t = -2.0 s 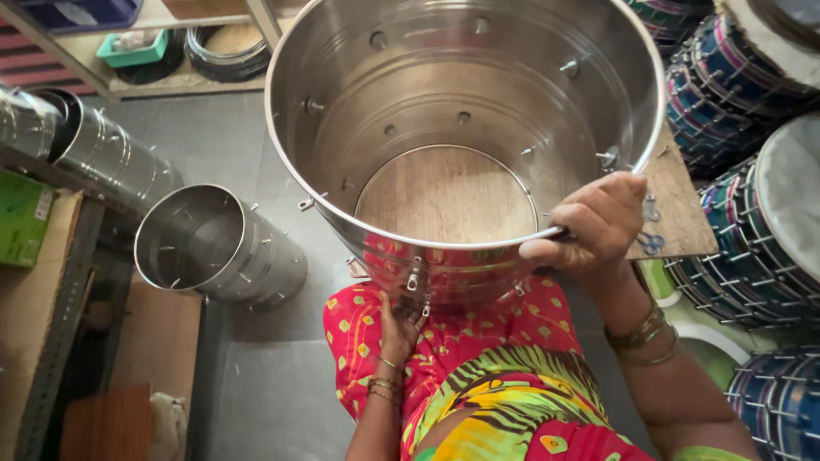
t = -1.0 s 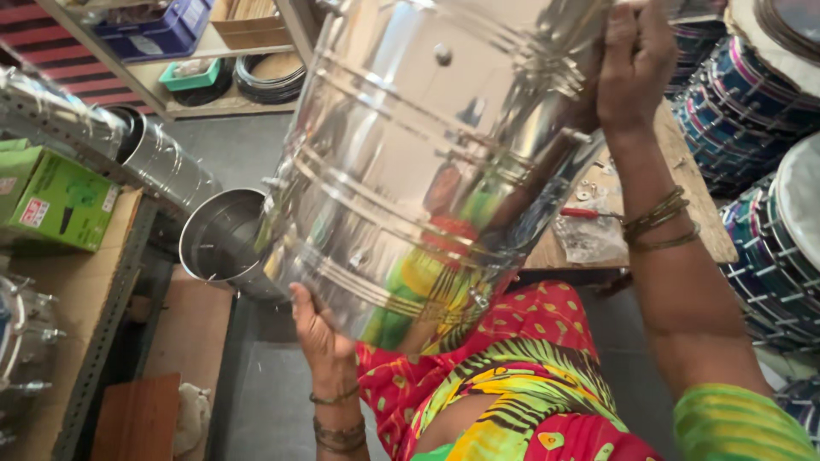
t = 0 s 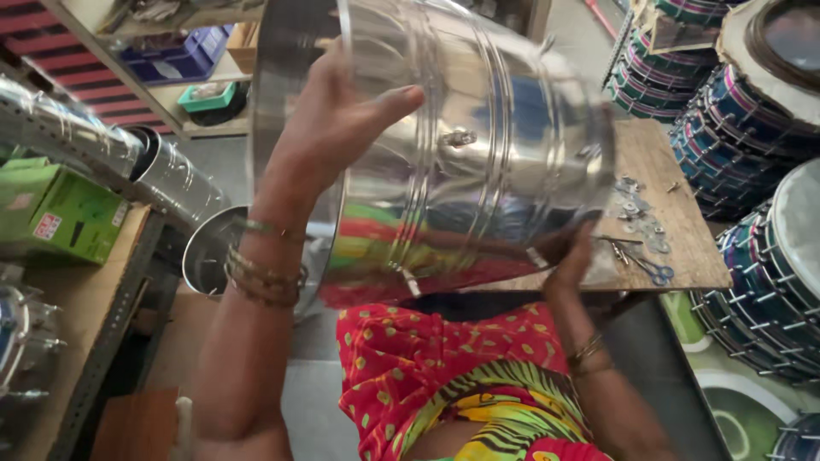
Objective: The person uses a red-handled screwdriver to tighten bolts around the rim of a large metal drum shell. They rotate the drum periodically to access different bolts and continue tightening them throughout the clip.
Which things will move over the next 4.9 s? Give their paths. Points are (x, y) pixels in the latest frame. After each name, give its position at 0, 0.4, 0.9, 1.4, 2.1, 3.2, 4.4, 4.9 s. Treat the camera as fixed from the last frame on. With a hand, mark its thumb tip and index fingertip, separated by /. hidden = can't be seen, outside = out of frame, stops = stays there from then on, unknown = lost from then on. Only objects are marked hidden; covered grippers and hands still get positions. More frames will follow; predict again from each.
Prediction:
large steel drum shell: (436, 147) (398, 145) (407, 152) (415, 149) (393, 154) (390, 163) (394, 153) (393, 155)
red-handled screwdriver: (580, 229) (580, 229) (580, 229) (580, 229) (547, 230) (614, 217) (606, 157) (615, 161)
left hand: (416, 96)/(396, 53) (500, 109)/(469, 76) (450, 210)/(417, 206) (449, 235)/(413, 228) (452, 224)/(407, 230) (431, 211)/(397, 227) (435, 204)/(411, 207) (506, 190)/(511, 194)
right hand: (586, 230)/(568, 241) (513, 276)/(480, 271) (501, 291)/(473, 293) (516, 280)/(513, 283) (572, 199)/(557, 224) (606, 218)/(620, 197) (619, 149)/(650, 109) (640, 144)/(672, 112)

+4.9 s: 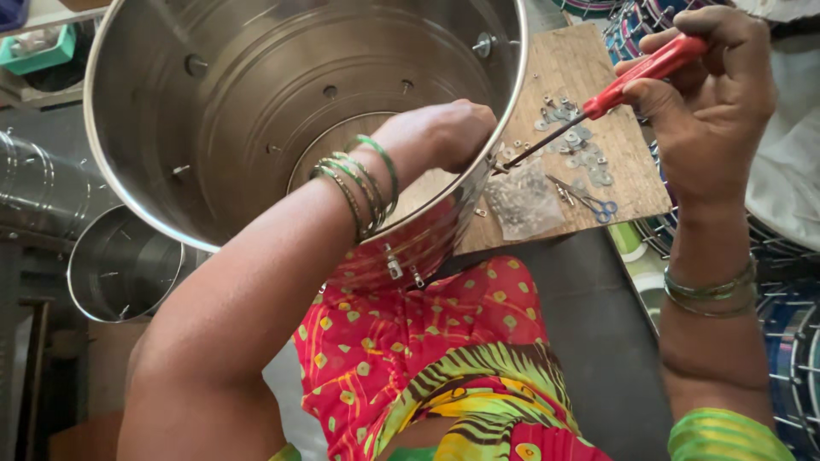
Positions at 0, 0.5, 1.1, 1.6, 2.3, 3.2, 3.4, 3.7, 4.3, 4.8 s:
large steel drum shell: (320, 128) (320, 132) (327, 154) (328, 156) (326, 160) (311, 143) (315, 144) (307, 135) (314, 142) (321, 168)
red-handled screwdriver: (600, 105) (600, 98) (541, 187) (536, 201) (427, 296) (371, 356) (386, 360) (402, 350) (443, 291) (539, 212)
left hand: (469, 152)/(474, 153) (501, 112)/(479, 132) (370, 205)/(336, 222) (413, 232)/(425, 228) (420, 237)/(415, 230) (420, 225)/(420, 218) (428, 220)/(423, 215) (438, 202)/(426, 198) (436, 224)/(450, 205) (427, 264)/(427, 240)
right hand: (636, 86)/(682, 41) (638, 74)/(678, 34) (573, 154)/(597, 132) (575, 182)/(584, 165) (435, 310)/(430, 305) (369, 400)/(355, 376) (377, 399)/(361, 359) (382, 404)/(396, 342) (471, 261)/(487, 243) (584, 178)/(582, 172)

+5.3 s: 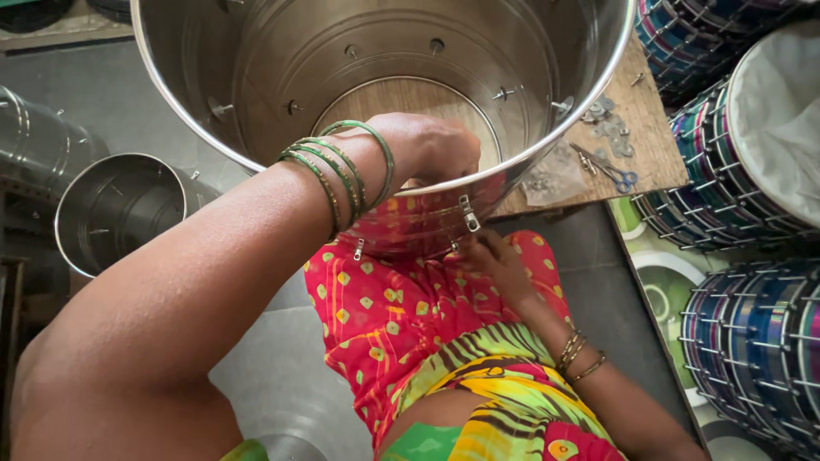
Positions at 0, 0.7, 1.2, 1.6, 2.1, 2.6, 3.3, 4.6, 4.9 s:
red-handled screwdriver: (506, 212) (392, 275) (430, 217) (537, 157) (583, 118) (662, 150) (531, 212) (459, 253) (467, 231)
left hand: (459, 191)/(448, 186) (452, 202)/(438, 191) (451, 205)/(456, 200) (448, 201)/(449, 195) (448, 205)/(457, 198) (451, 202)/(445, 201) (447, 207)/(447, 205) (441, 210)/(444, 218) (441, 203)/(451, 204)
right hand: (475, 249)/(467, 244) (405, 257)/(376, 273) (473, 208)/(414, 248) (540, 173)/(484, 201) (554, 138)/(656, 79) (621, 159)/(772, 91) (495, 229)/(497, 239) (473, 253)/(469, 232) (452, 237)/(462, 221)

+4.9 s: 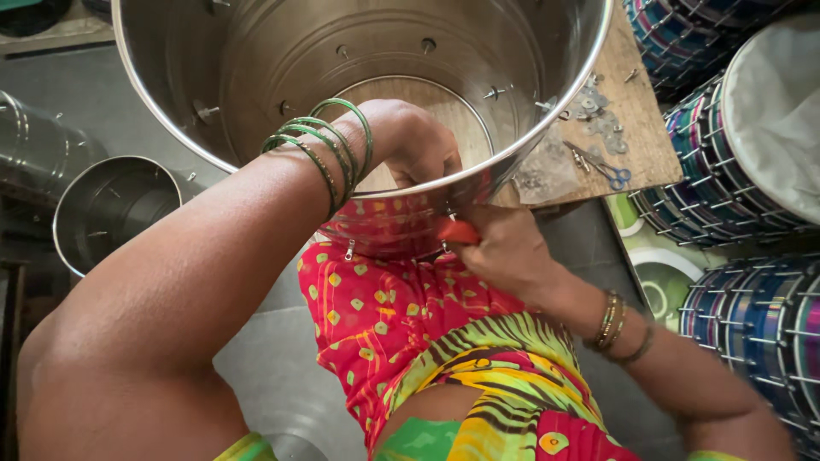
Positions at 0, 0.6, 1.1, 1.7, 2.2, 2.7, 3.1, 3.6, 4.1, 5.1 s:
large steel drum shell: (372, 100) (371, 103) (375, 108) (373, 93) (377, 71) (356, 72) (349, 72) (358, 73) (355, 69) (360, 64)
red-handled screwdriver: (461, 232) (491, 248) (480, 257) (516, 244) (587, 223) (770, 145) (721, 134) (713, 76) (685, 12) (591, 75)
left hand: (437, 203)/(447, 204) (436, 201)/(447, 195) (443, 200)/(440, 192) (429, 197)/(429, 189) (434, 188)/(432, 181) (539, 126)/(537, 106) (522, 123)/(523, 123) (527, 124)/(540, 117) (526, 120)/(536, 114) (524, 121)/(528, 119)
right hand: (447, 237)/(457, 221) (461, 229)/(457, 241) (466, 223)/(454, 235) (493, 217)/(488, 224) (606, 188)/(594, 183) (775, 152)/outside (732, 145)/(770, 124) (693, 87)/outside outside (603, 45)/(611, 37)

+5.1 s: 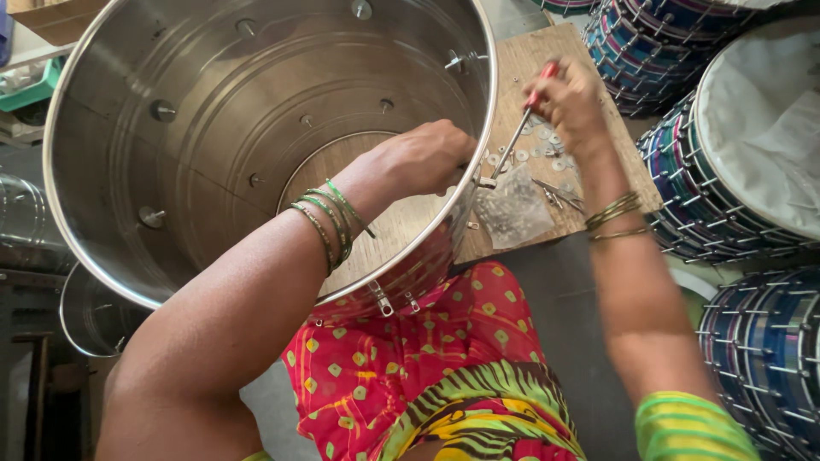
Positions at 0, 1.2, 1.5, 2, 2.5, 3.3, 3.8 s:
red-handled screwdriver: (530, 108) (543, 258) (621, 285) (575, 264) (552, 280) (495, 265) (534, 134)
right hand: (535, 78)/(542, 69) (536, 305)/(543, 284) (599, 299)/(628, 278) (592, 308)/(630, 278) (553, 340)/(585, 315) (483, 274)/(494, 263) (552, 100)/(575, 50)

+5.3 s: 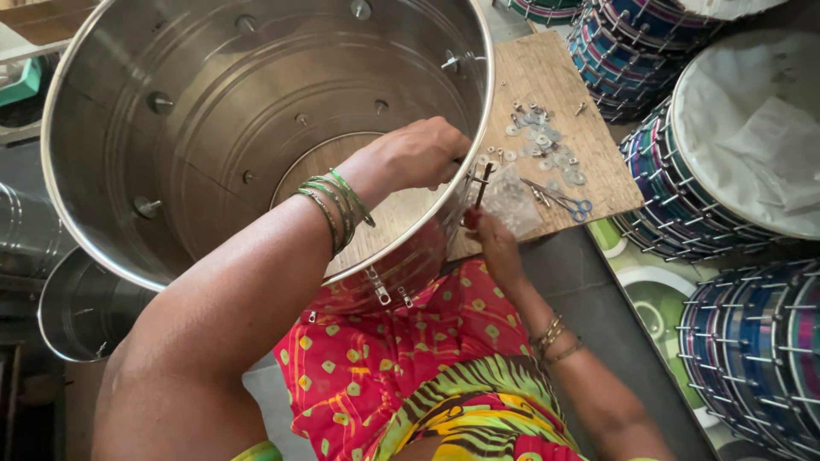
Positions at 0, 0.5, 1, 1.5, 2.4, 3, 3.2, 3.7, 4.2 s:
large steel drum shell: (284, 147) (289, 141) (290, 144) (304, 128) (300, 121) (313, 121) (308, 123) (298, 114) (253, 154)
red-handled screwdriver: (475, 211) (478, 223) (487, 210) (478, 196) (472, 202) (479, 209) (479, 218) (516, 233) (548, 241)
left hand: (453, 167)/(458, 168) (456, 169)/(460, 170) (455, 136)/(459, 125) (525, 48)/(515, 39) (486, 6)/(485, 14) (494, 21)/outside (495, 15)/(496, 19) (488, 47)/(484, 46) (416, 170)/(384, 164)
right hand: (483, 219)/(469, 213) (468, 243)/(474, 230) (482, 222)/(488, 212) (470, 205)/(474, 197) (469, 213)/(472, 205) (476, 212)/(480, 206) (480, 218)/(481, 212) (518, 227)/(512, 227) (547, 251)/(541, 228)

